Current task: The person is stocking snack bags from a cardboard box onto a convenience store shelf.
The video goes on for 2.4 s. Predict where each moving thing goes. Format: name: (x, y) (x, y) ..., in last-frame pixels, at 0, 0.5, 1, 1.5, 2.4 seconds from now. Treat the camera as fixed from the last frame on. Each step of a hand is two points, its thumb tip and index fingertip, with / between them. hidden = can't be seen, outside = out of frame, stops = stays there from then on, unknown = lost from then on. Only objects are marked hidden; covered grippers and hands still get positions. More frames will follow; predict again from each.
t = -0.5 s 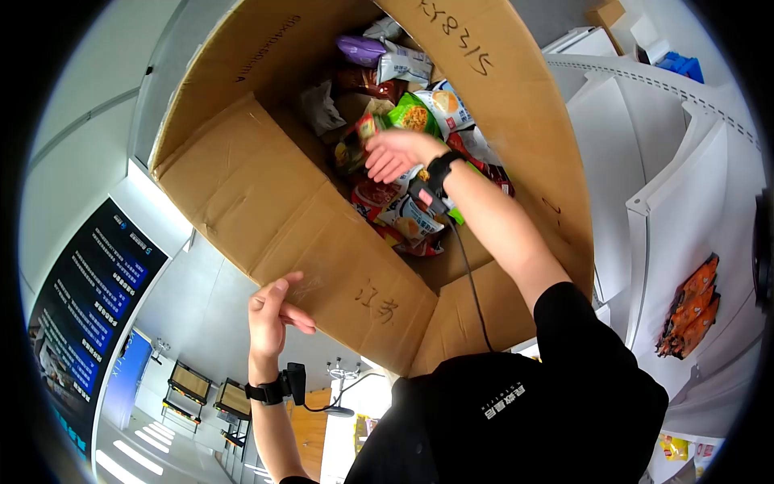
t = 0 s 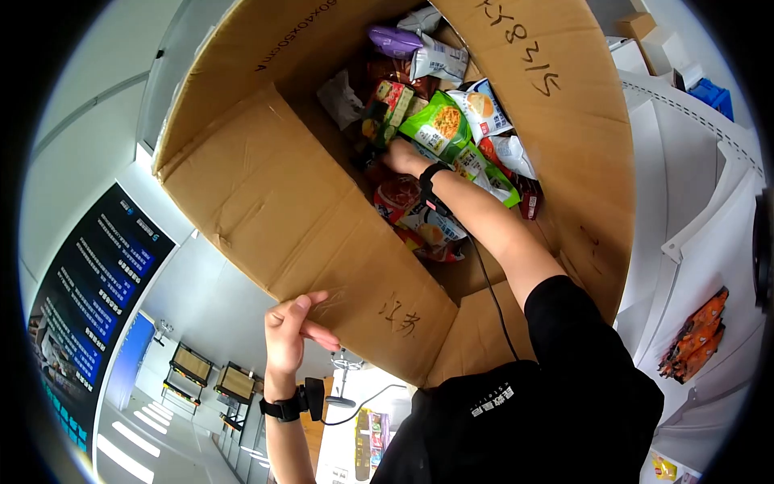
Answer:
orange snack bag with black top: hidden hidden (391, 163) (507, 442) outside
left hand: (300, 298)/(326, 299) (301, 298)/(326, 301) (306, 310)/(330, 307) (359, 421)/(376, 362) outside
right hand: (382, 158)/(389, 153) (373, 163)/(363, 147) (410, 153)/(415, 150) (544, 453)/(537, 446) outside

